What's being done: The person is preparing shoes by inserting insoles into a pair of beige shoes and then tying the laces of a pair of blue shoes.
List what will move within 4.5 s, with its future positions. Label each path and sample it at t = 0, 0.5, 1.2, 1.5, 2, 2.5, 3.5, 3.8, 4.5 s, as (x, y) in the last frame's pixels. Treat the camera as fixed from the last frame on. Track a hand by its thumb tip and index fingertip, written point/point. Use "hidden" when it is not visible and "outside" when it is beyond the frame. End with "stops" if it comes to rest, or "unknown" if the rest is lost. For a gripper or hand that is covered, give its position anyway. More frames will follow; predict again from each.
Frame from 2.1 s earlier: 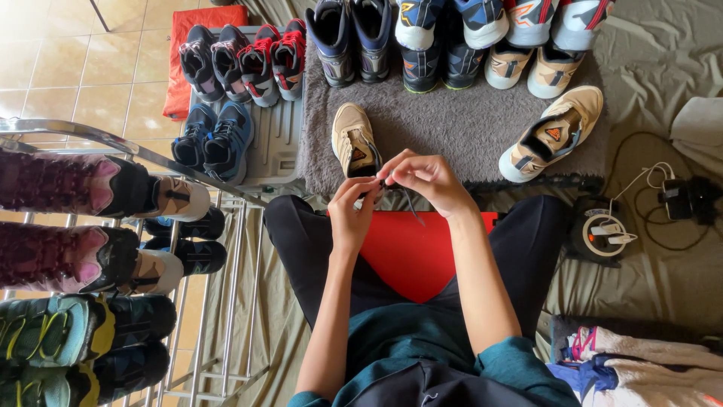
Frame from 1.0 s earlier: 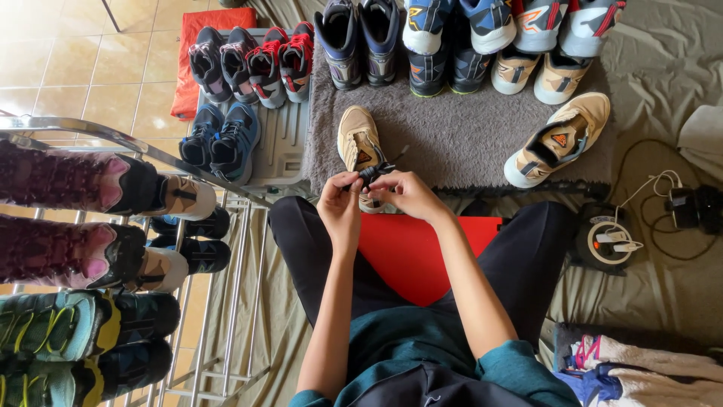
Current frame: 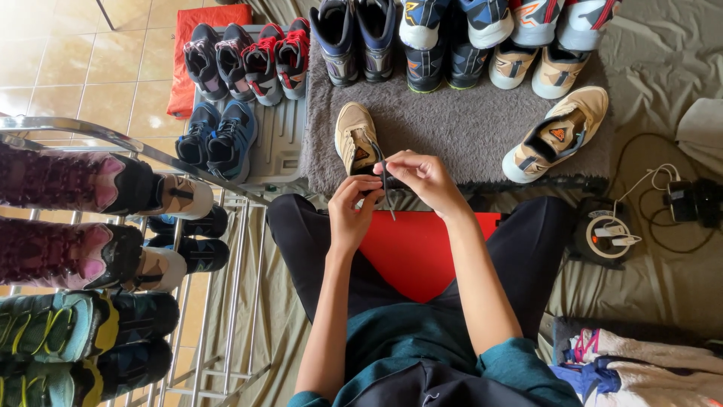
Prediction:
dark shoelace: (383, 181) (396, 191) (379, 166) (372, 168) (372, 177) (392, 199) (360, 168) (361, 179) (374, 183)
left hand: (380, 187)/(380, 183) (386, 195)/(384, 193) (367, 179)/(369, 170) (360, 178)/(360, 173) (366, 183)/(368, 178) (384, 203)/(376, 203) (345, 178)/(329, 197) (357, 185)/(346, 199) (367, 189)/(351, 201)
right hand: (385, 166)/(378, 174) (398, 176)/(381, 169) (373, 180)/(371, 184) (375, 188)/(377, 199) (383, 179)/(380, 191) (401, 161)/(395, 162) (363, 204)/(366, 210) (368, 188)/(372, 199) (380, 181)/(370, 175)

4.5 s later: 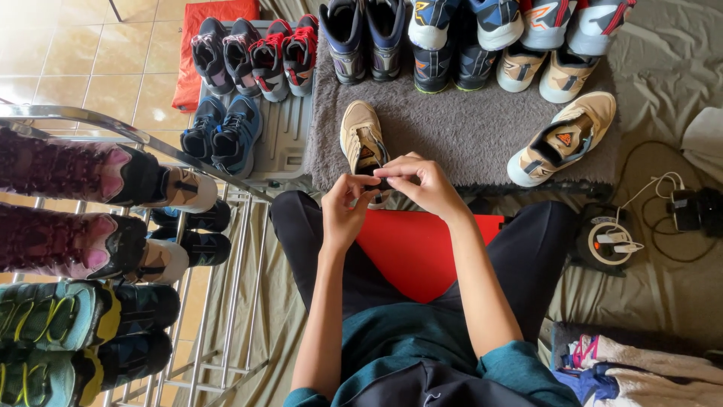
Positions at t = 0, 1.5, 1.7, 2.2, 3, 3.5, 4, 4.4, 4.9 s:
dark shoelace: (381, 183) (376, 168) (382, 167) (377, 170) (380, 172) (376, 175) (368, 175) (352, 182) (359, 174)
left hand: (373, 189)/(357, 200) (376, 179)/(370, 164) (389, 183)/(378, 164) (378, 179)/(375, 162) (380, 180)/(380, 163) (377, 179)/(374, 160) (364, 180)/(362, 167) (357, 182)/(355, 170) (346, 183)/(347, 164)
right hand: (386, 181)/(377, 174) (381, 170)/(382, 161) (384, 168)/(385, 164) (383, 173)/(379, 170) (388, 165)/(386, 151) (387, 167)/(390, 158) (378, 173)/(398, 166) (364, 181)/(378, 183) (358, 185)/(360, 169)

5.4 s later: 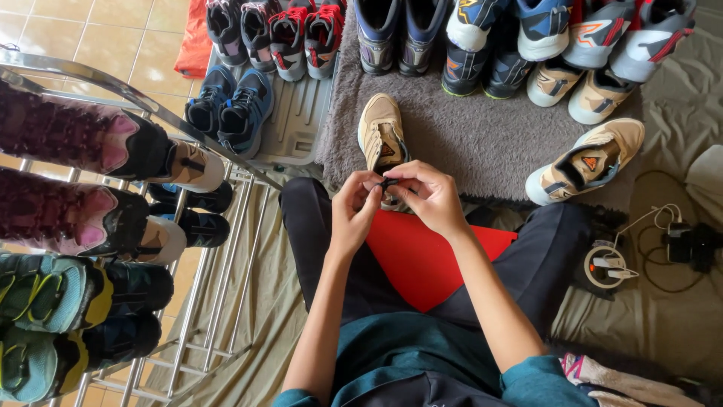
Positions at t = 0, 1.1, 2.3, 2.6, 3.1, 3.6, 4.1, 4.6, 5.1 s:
dark shoelace: (385, 182) (390, 186) (439, 148) stops
left hand: (378, 184)/(383, 175) (398, 187)/(400, 174) (379, 169)/(376, 152) (377, 169)/(373, 153) (370, 168)/(363, 152) (363, 168)/(361, 150) (368, 166)/(365, 149) (370, 168)/(367, 150) (372, 173)/(366, 154)
right hand: (385, 188)/(386, 175) (405, 181)/(406, 179) (437, 187)/(437, 167) (409, 162)/(407, 139) (397, 151)/(387, 139) (378, 108)/(378, 106) (393, 168)/(398, 168) (392, 164)/(397, 156) (394, 139)/(397, 139)

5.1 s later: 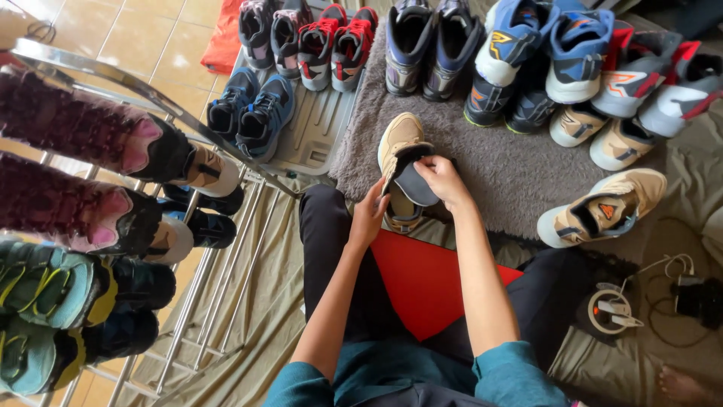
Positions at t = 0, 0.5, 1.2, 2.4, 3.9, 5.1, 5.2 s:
beige sneaker: (401, 164) (418, 158) (368, 251) stops
black insole with grey underside: (417, 182) (416, 213) (363, 197) (352, 194) (330, 208) (346, 230) (348, 237)
left hand: (387, 196)/(384, 176) (386, 197)/(381, 182) (311, 194)/(338, 165) (277, 203)/(305, 171) (353, 209)/(347, 198) (292, 198)/(297, 198) (283, 202)/(289, 201)
right hand: (413, 164)/(416, 163) (430, 223)/(433, 217) (406, 221)/(409, 213) (330, 243)/(314, 207) (403, 202)/(402, 186) (400, 252)/(401, 244) (402, 260)/(401, 254)

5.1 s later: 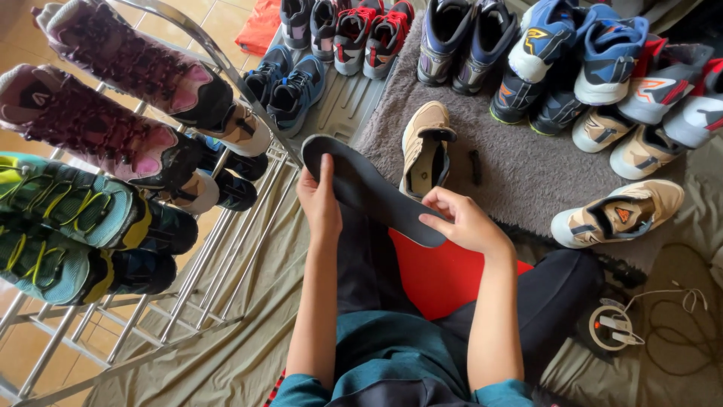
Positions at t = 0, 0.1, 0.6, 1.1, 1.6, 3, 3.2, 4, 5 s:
beige sneaker: (426, 154) (426, 154) (426, 154) (426, 154) (426, 154) (426, 154) (426, 154) (490, 135) (495, 165)
black insole with grey underside: (372, 192) (373, 198) (396, 206) (440, 159) (444, 188) (500, 226) (502, 222) (496, 232) (467, 200)
left hand: (325, 155)/(328, 157) (316, 158)/(321, 159) (382, 173)/(380, 141) (376, 157)/(380, 127) (431, 164)/(432, 141) (487, 182)/(484, 175) (474, 180)/(471, 179) (435, 174)/(437, 170) (446, 204)/(447, 203)
right hand: (421, 218)/(423, 212) (423, 226)/(422, 220) (403, 208)/(398, 195) (447, 178)/(445, 156) (460, 184)/(450, 158) (512, 212)/(522, 195) (496, 239)/(522, 197) (482, 230)/(501, 210) (459, 209)/(461, 215)

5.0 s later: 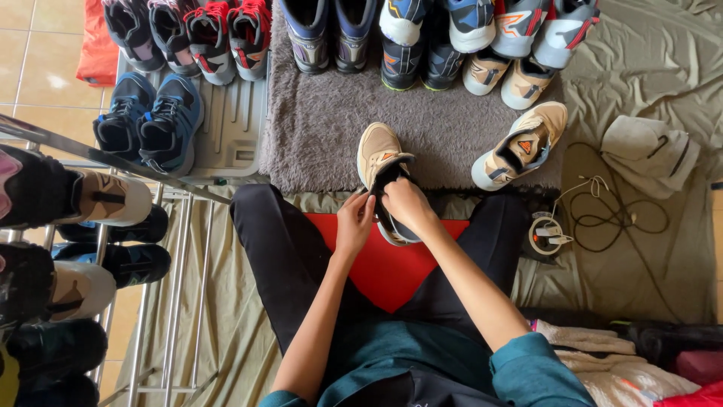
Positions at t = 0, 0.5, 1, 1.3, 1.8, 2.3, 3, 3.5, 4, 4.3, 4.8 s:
beige sneaker: (385, 179) (385, 180) (386, 183) (385, 181) (388, 182) (385, 180) (360, 194) stops
dark shoelace: hidden hidden hidden hidden hidden hidden (390, 147) (395, 178) (379, 217) hidden hidden
black insole with grey underside: (389, 183) (385, 191) (388, 196) (384, 193) (387, 200) (385, 199) (364, 209) stops
left hand: (369, 197)/(370, 194) (369, 198)/(370, 193) (369, 197)/(368, 192) (369, 199)/(369, 192) (371, 199)/(371, 192) (370, 199)/(369, 190) (335, 206)/(339, 203) (341, 203)/(341, 199) (343, 204)/(343, 199) (345, 202)/(341, 179) (337, 206)/(345, 198)
right hand: (384, 196)/(389, 199) (391, 196)/(390, 190) (401, 197)/(395, 193) (394, 198)/(393, 196) (397, 224)/(392, 201) (397, 208)/(388, 198) (388, 164)/(402, 153) (401, 189)/(406, 193) (368, 224)/(378, 219) (377, 207)/(390, 188) (384, 198)/(382, 202)

